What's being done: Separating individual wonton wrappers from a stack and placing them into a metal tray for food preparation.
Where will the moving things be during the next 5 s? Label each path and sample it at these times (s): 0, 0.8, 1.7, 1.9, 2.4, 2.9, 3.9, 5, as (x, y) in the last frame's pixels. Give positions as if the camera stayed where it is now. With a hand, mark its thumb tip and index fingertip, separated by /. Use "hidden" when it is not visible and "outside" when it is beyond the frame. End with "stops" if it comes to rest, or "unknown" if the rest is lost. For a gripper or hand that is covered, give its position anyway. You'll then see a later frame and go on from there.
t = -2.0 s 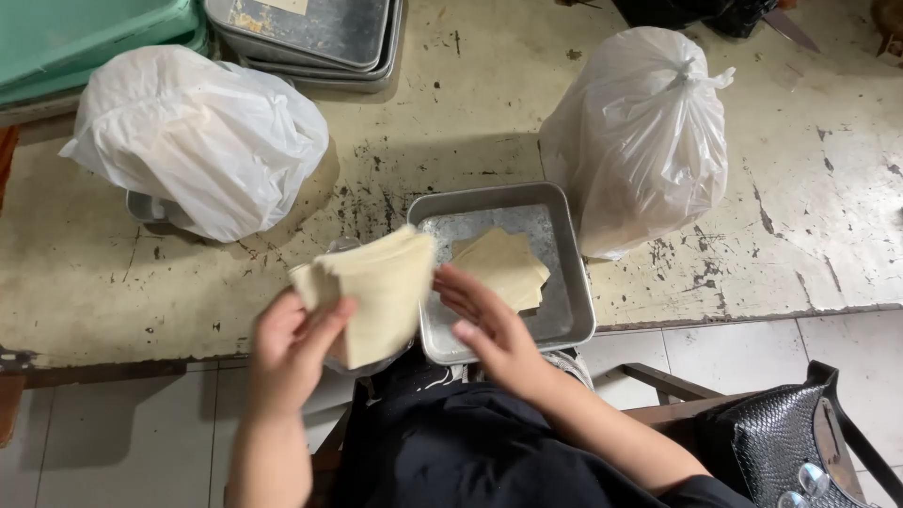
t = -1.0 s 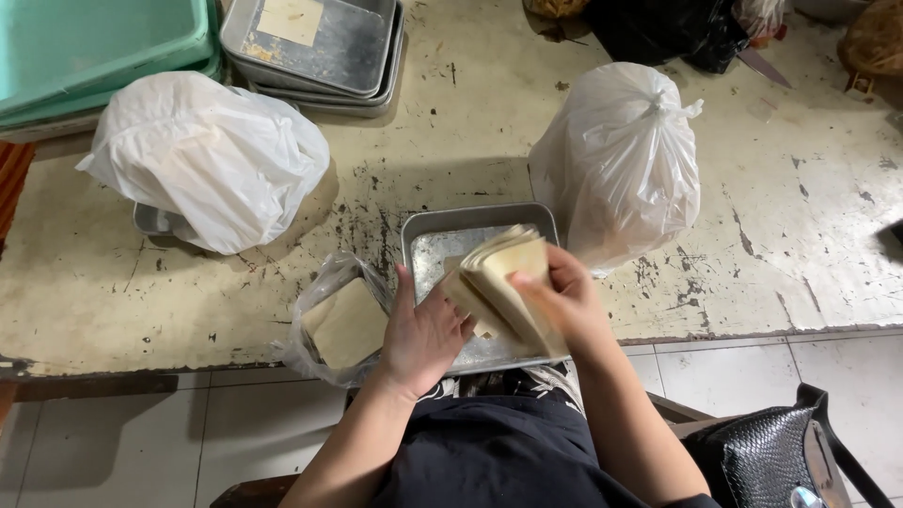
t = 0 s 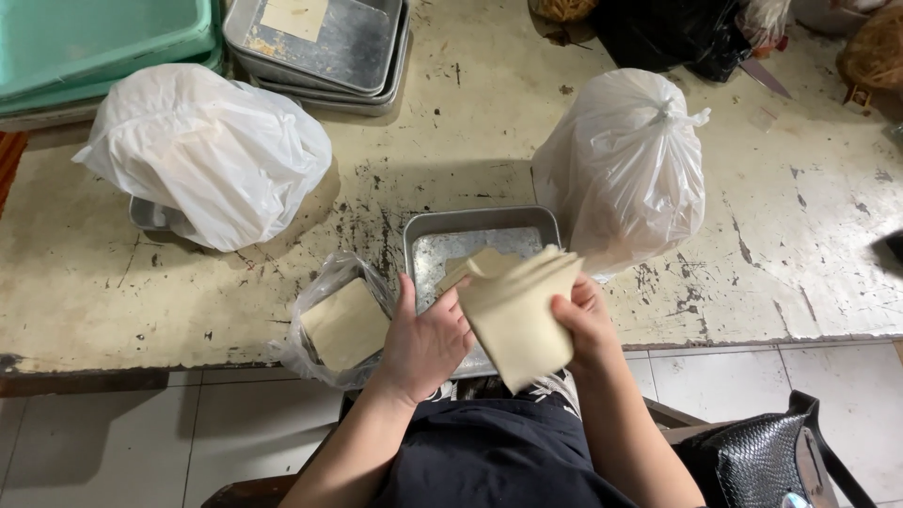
stack of wonton wrappers: (519, 316) (517, 329) (461, 324) (446, 321) (365, 325) (386, 332) (403, 332) (420, 331)
single wonton wrapper: hidden hidden hidden (468, 312) (516, 284) (488, 293) hidden hidden
left hand: (401, 278)/(475, 277) (403, 273)/(488, 277) (465, 325)/(457, 323) (455, 330)/(445, 330) (359, 335)/(352, 330) (374, 337)/(371, 332) (401, 322)/(395, 325) (414, 325)/(410, 328)
right hand: (549, 296)/(543, 280) (548, 308)/(552, 294) (493, 295)/(497, 274) (461, 335)/(475, 297) (525, 274)/(526, 259) (515, 294)/(530, 252) (526, 283)/(523, 269) (495, 289)/(500, 268)

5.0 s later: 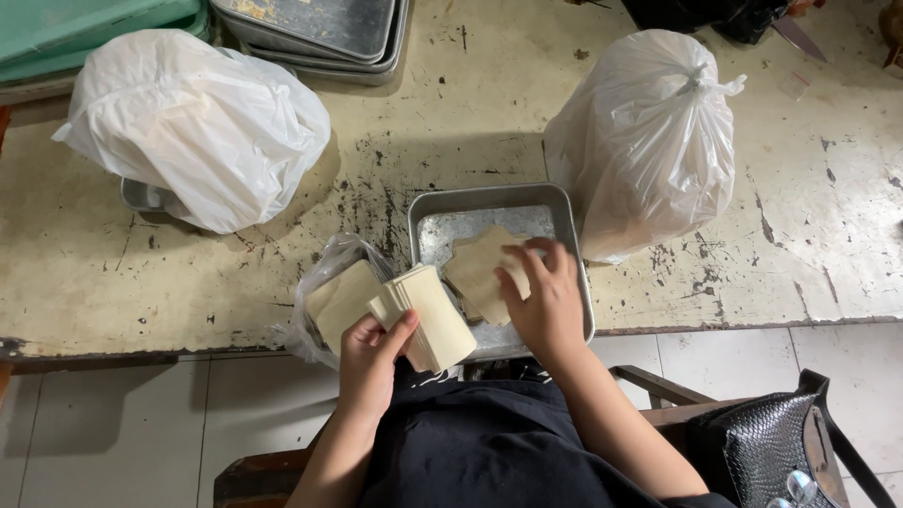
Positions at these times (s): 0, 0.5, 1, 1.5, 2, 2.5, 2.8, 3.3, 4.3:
stack of wonton wrappers: (425, 316) (427, 317) (425, 316) (404, 313) (433, 314) (400, 313) (408, 314) (428, 305) (398, 305)
single wonton wrapper: hidden hidden hidden hidden (462, 297) (487, 275) (492, 270) (492, 270) hidden
single wonton wrapper: hidden hidden hidden hidden hidden hidden hidden (450, 296) (515, 263)
left hand: (418, 310)/(414, 312) (438, 317)/(430, 318) (422, 317)/(415, 310) (399, 311)/(391, 306) (436, 316)/(428, 318) (393, 303)/(388, 303) (401, 306)/(395, 308) (432, 315)/(426, 322) (386, 299)/(385, 302)
right hand: (502, 271)/(508, 249) (451, 320)/(450, 282) (508, 279)/(509, 261) (517, 272)/(542, 232) (467, 321)/(464, 288) (526, 267)/(523, 245) (520, 265)/(520, 244) (448, 328)/(454, 281) (542, 265)/(551, 231)

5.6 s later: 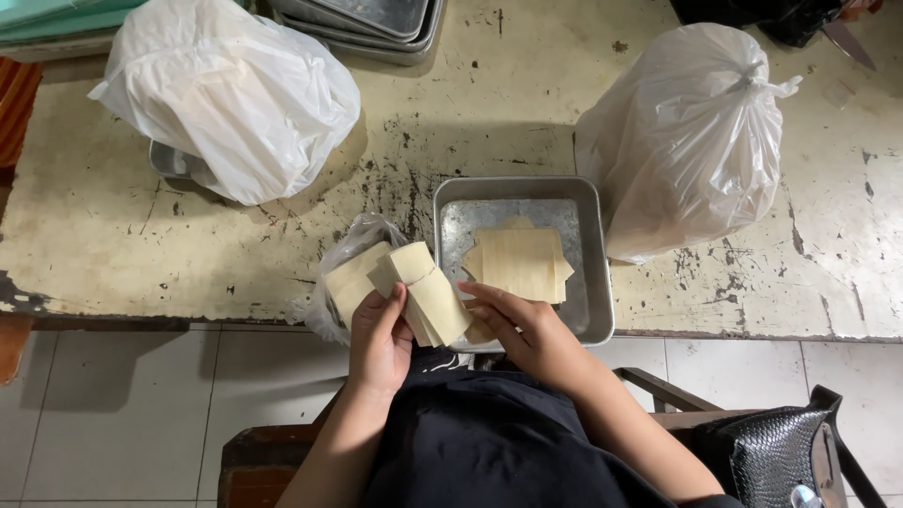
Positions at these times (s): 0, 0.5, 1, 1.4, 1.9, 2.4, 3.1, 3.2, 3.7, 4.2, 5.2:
stack of wonton wrappers: (423, 294) (429, 291) (421, 296) (433, 301) (432, 298) (420, 302) (461, 300) (458, 302) (431, 307) (427, 302) (457, 302)
torn wonton wrapper pieces: (480, 327) (496, 338) (563, 309) (499, 367) (515, 359) (557, 210) (591, 222) stops
single wonton wrapper: hidden hidden hidden hidden hidden hidden hidden (481, 285) (516, 264) (519, 268) (538, 254)
left hand: (398, 280)/(408, 283) (394, 285)/(413, 279) (382, 285)/(403, 283) (404, 296)/(419, 287) (400, 301)/(413, 295) (384, 297)/(396, 285) (467, 301)/(460, 308) (461, 312)/(454, 316) (425, 295)/(418, 298) (416, 295)/(412, 295) (465, 307)/(458, 311)
right hand: (481, 315)/(465, 286) (501, 306)/(474, 299) (595, 249)/(588, 241) (459, 343)/(474, 300) (477, 332)/(489, 320) (566, 224)/(574, 221) (477, 326)/(485, 275) (481, 321)/(482, 282) (553, 261)/(549, 236) (543, 246)/(541, 225) (482, 314)/(477, 282)

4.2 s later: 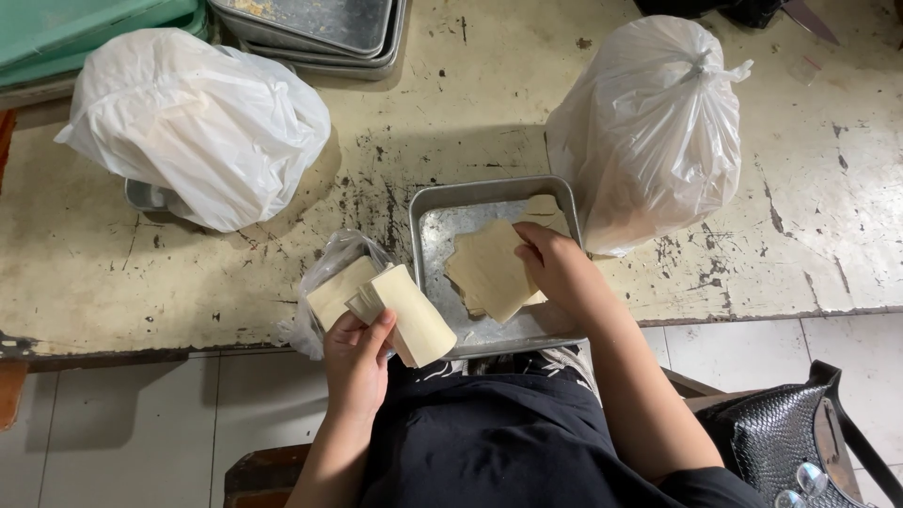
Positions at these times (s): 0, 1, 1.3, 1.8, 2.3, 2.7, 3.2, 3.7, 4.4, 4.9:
stack of wonton wrappers: (404, 313) (434, 311) (426, 317) (381, 304) (446, 310) (431, 308) (394, 307) (435, 304) (395, 306) (399, 308)
single wonton wrapper: hidden (450, 293) (468, 296) (495, 267) (502, 261) hidden hidden hidden hidden hidden
single wonton wrapper: hidden hidden hidden hidden hidden (487, 271) (495, 268) (502, 258) hidden hidden
left hand: (391, 307)/(389, 308) (442, 314)/(436, 319) (435, 309)/(427, 309) (374, 303)/(368, 302) (452, 308)/(445, 320) (416, 303)/(416, 307) (377, 303)/(383, 300) (436, 298)/(433, 313) (380, 302)/(383, 296) (382, 301)/(390, 300)
right hand: (518, 247)/(514, 227) (458, 320)/(452, 289) (484, 299)/(478, 304) (522, 270)/(535, 245) (451, 346)/(464, 288) (516, 274)/(515, 249) (540, 265)/(534, 247) (450, 335)/(462, 281) (527, 278)/(530, 255) (533, 270)/(542, 243)

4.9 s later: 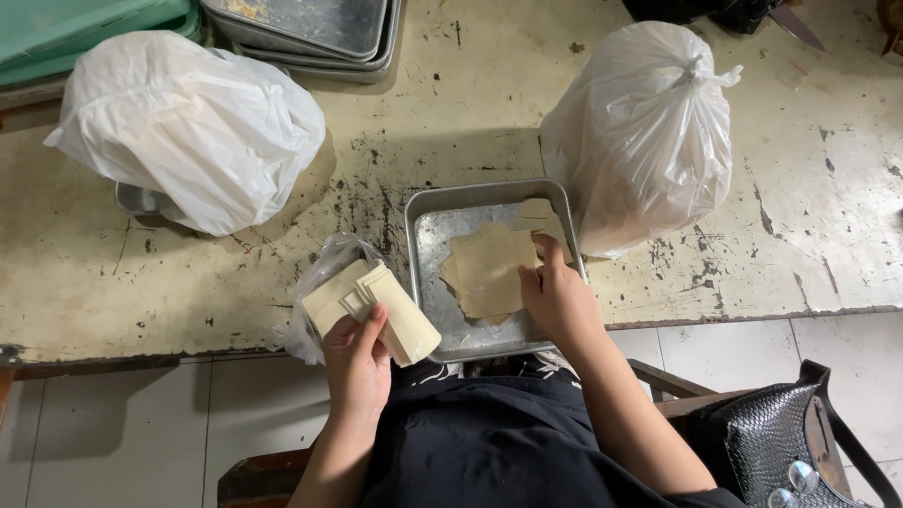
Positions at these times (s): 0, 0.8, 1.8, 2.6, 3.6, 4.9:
stack of wonton wrappers: (394, 312) (442, 320) (408, 309) (436, 316) (417, 313) (420, 312)
single wonton wrapper: hidden (461, 301) (487, 271) (496, 263) hidden hidden
single wonton wrapper: hidden hidden hidden (457, 296) (492, 272) hidden
left hand: (376, 305)/(385, 303) (437, 326)/(441, 321) (404, 305)/(398, 310) (444, 309)/(438, 301) (408, 310)/(405, 300) (408, 308)/(408, 306)
right hand: (527, 272)/(536, 245) (463, 330)/(464, 303) (512, 270)/(523, 237) (475, 322)/(461, 315) (524, 279)/(516, 269) (518, 262)/(536, 239)

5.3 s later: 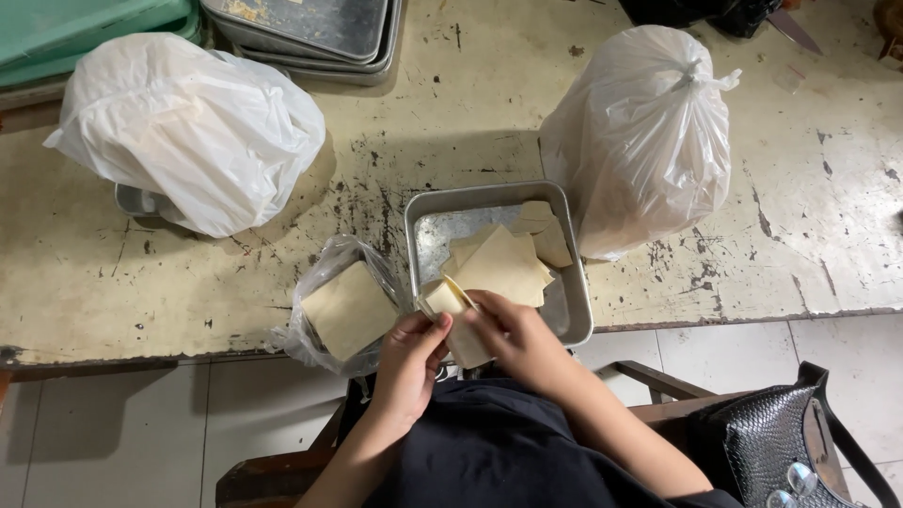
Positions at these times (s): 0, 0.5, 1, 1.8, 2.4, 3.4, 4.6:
stack of wonton wrappers: (454, 319) (418, 319) (460, 309) (428, 315) (456, 314) (463, 304) hidden
single wonton wrapper: hidden hidden hidden (496, 276) (510, 261) hidden hidden
single wonton wrapper: hidden hidden hidden hidden (477, 296) (512, 250) hidden
left hand: (445, 323)/(449, 320) (405, 308)/(408, 302) (449, 320)/(455, 312) (409, 309)/(417, 301) (452, 312)/(449, 316) (426, 298)/(435, 289) (371, 339)/(350, 297)
right hand: (467, 318)/(459, 303) (521, 282)/(531, 248) (464, 350)/(470, 296) (534, 255)/(529, 239) (484, 301)/(485, 317) (501, 299)/(489, 264) (442, 298)/(438, 288)

